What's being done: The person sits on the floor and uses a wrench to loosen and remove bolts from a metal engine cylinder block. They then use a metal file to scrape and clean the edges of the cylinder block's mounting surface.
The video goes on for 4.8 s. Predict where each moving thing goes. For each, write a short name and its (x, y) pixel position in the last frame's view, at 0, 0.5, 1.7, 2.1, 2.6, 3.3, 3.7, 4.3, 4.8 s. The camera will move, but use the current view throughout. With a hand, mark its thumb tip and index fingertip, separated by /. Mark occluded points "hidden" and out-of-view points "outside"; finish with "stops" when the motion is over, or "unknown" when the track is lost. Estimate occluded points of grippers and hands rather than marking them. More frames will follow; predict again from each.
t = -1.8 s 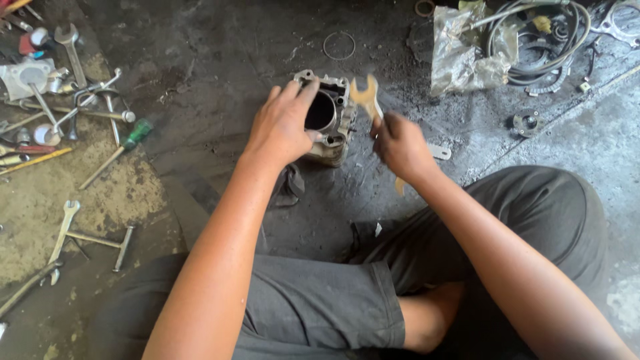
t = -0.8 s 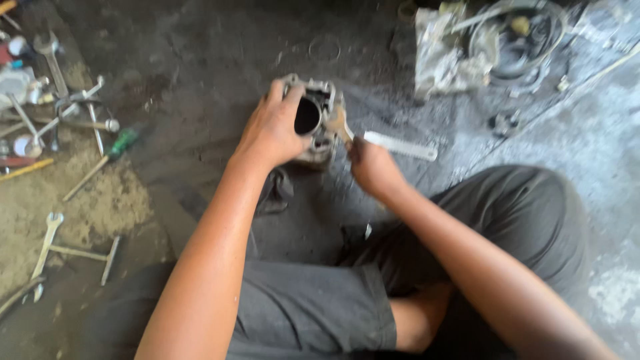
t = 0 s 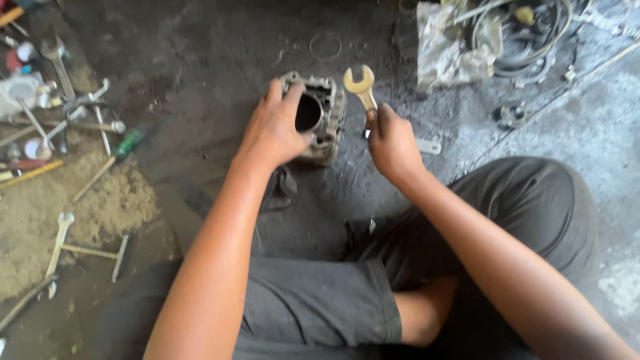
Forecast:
large double open-ended wrench: (379, 128) (366, 145) (380, 154) (393, 123) (387, 146) (397, 138) (401, 112) stops
left hand: (310, 136)/(301, 87) (308, 132)/(300, 80) (306, 133)/(298, 80) (308, 135)/(301, 79) (307, 137)/(300, 83) (309, 133)/(299, 76) (327, 145)/(320, 137) (332, 141)/(324, 147) (344, 134)/(338, 134)
right hand: (366, 127)/(371, 134) (361, 132)/(367, 135) (362, 137)/(371, 141) (364, 122)/(383, 127) (356, 136)/(376, 145) (365, 132)/(382, 139) (389, 91)/(394, 115) (386, 90)/(394, 114) (384, 93)/(387, 113)

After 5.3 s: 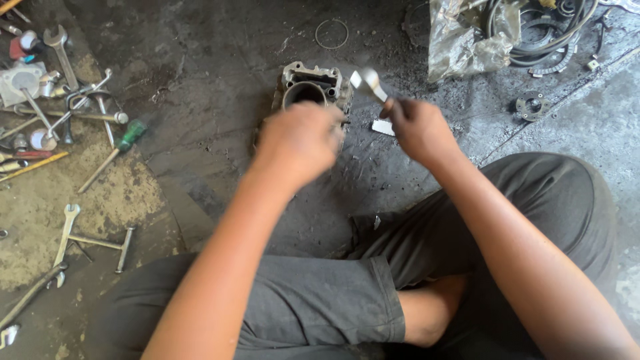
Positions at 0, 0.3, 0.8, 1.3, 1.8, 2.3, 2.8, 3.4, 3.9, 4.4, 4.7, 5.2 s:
large double open-ended wrench: (400, 114) (395, 139) (384, 139) (389, 131) (383, 137) (385, 134) (386, 140) (380, 133) (380, 129) (390, 129) (375, 143) (392, 106)
left hand: (335, 137)/(334, 125) (309, 93)/(296, 61) (308, 92)/(301, 64) (301, 91)/(299, 73) (306, 94)/(303, 74) (304, 95)/(305, 78) (305, 91)/(306, 76) (313, 101)/(302, 76) (321, 130)/(299, 69) (321, 133)/(302, 74) (320, 134)/(301, 74) (325, 131)/(304, 72)
right hand: (388, 101)/(388, 119) (367, 144)/(370, 131) (345, 138)/(371, 138) (347, 131)/(376, 132) (343, 142)/(373, 140) (339, 145)/(373, 140) (346, 153)/(376, 145) (351, 130)/(383, 142) (365, 118)/(373, 122) (379, 114)/(381, 118) (368, 120)/(374, 129) (380, 92)/(382, 108)

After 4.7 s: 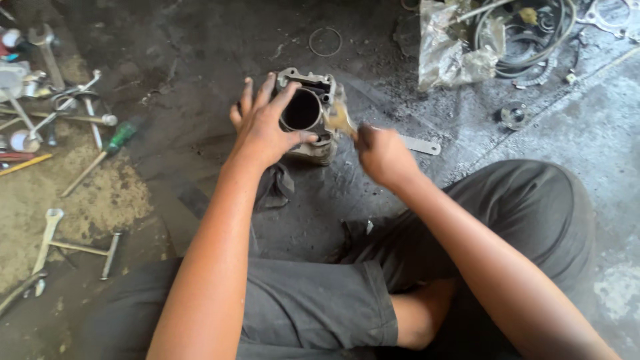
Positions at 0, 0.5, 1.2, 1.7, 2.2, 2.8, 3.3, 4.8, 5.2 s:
large double open-ended wrench: (366, 152) (382, 117) (356, 164) (364, 153) (391, 153) (416, 122) (414, 121) stops
left hand: (313, 142)/(295, 84) (318, 140)/(298, 83) (321, 141)/(295, 82) (322, 143)/(295, 89) (295, 114)/(299, 94) (308, 146)/(311, 142) (308, 151)/(309, 146) (328, 151)/(325, 129) (326, 146)/(326, 139)
right hand: (359, 130)/(364, 138) (371, 103)/(373, 119) (352, 143)/(354, 153) (348, 146)/(351, 154) (375, 149)/(376, 158) (401, 103)/(402, 122) (400, 101)/(402, 121) (396, 103)/(398, 121) (394, 104)/(397, 123)

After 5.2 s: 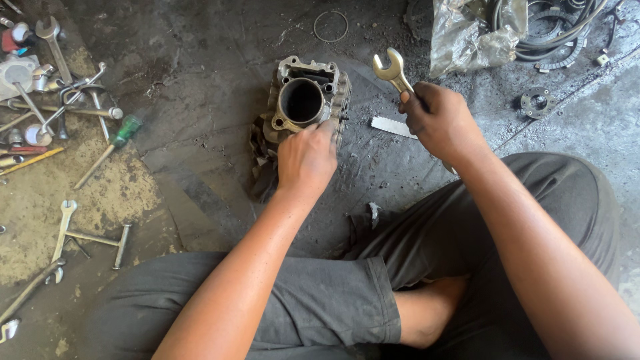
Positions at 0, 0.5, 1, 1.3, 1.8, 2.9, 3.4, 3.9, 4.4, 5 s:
large double open-ended wrench: (420, 113) (413, 120) (407, 117) (398, 125) (400, 125) (401, 121) (381, 120) (380, 113) (376, 136) (407, 95)
left hand: (329, 138)/(329, 131) (337, 148)/(330, 139) (333, 108)/(326, 109) (292, 85)/(277, 67) (282, 136)/(250, 139) (273, 124)/(255, 131) (326, 122)/(296, 72) (327, 120)/(298, 74) (328, 120)/(299, 70) (340, 131)/(329, 107)
right hand: (403, 93)/(407, 113) (392, 112)/(400, 125) (391, 109)/(400, 121) (383, 125)/(383, 117) (385, 115)/(390, 119) (383, 114)/(386, 124) (373, 114)/(377, 110) (376, 118)/(373, 109) (373, 125)/(373, 122) (404, 81)/(394, 93)

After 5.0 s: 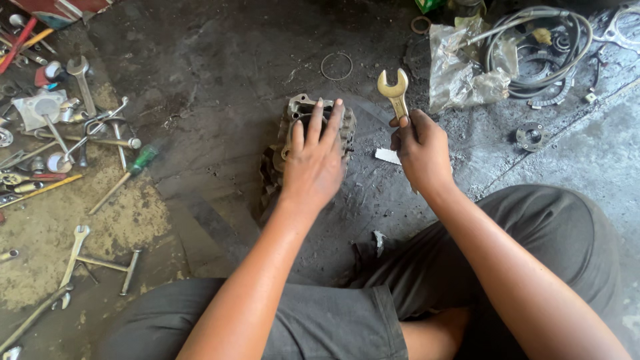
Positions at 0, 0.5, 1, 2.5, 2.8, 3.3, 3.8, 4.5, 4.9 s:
large double open-ended wrench: (407, 132) (410, 128) (393, 215) (374, 225) stops
flat metal scraper blade: (390, 156) (390, 156) (390, 156) hidden (382, 148) (383, 130) (369, 149) (353, 147) (354, 143)
dark striped rag: (270, 188) (270, 188) (270, 188) (306, 191) (292, 194) (254, 137) (266, 162) (257, 244) (257, 244)
left hand: (344, 162)/(333, 140) (344, 162)/(344, 137) (320, 134)/(296, 103) (290, 172)/(292, 177) (307, 177)/(271, 170) (237, 139)/(243, 120) (260, 118)/(267, 117) (329, 155)/(304, 104) (332, 164)/(316, 111)
right hand: (403, 117)/(394, 128) (406, 113)/(396, 123) (382, 231)/(369, 213) (390, 148)/(394, 140) (376, 155)/(391, 146) (379, 146)/(391, 130) (374, 171)/(379, 161) (354, 155)/(349, 142) (363, 155)/(355, 141)

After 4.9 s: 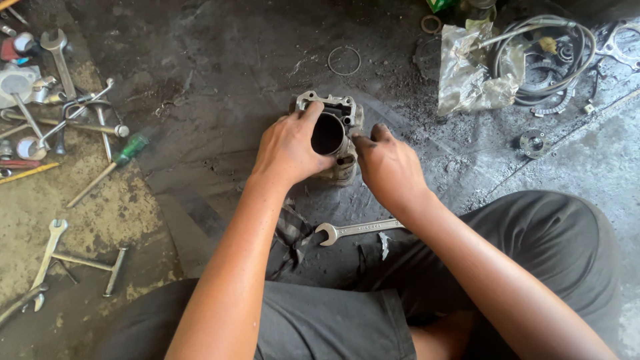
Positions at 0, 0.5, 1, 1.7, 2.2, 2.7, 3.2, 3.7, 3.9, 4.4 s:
flat metal scraper blade: (354, 140) (349, 136) (351, 134) (380, 113) (361, 124) (380, 120) (397, 117) (393, 142) (403, 152) (397, 159)
metal engine cylinder block: (328, 139) (326, 135) (326, 135) (326, 136) (340, 136) (355, 139) (359, 136) (347, 155) stops
left hand: (332, 160)/(319, 105) (330, 156)/(316, 101) (330, 153)/(316, 100) (332, 157)/(316, 101) (337, 160)/(337, 105) (342, 164)/(354, 107) (376, 148)/(351, 104) (323, 165)/(355, 124) (336, 173)/(339, 115) (342, 172)/(341, 115)
right hand: (364, 153)/(356, 138) (356, 147)/(351, 133) (356, 150)/(351, 133) (365, 126)/(386, 108) (366, 136)/(371, 121) (501, 68)/(552, 47) (400, 119)/(399, 117) (390, 147)/(395, 140) (379, 165)/(378, 151) (371, 174)/(372, 164)

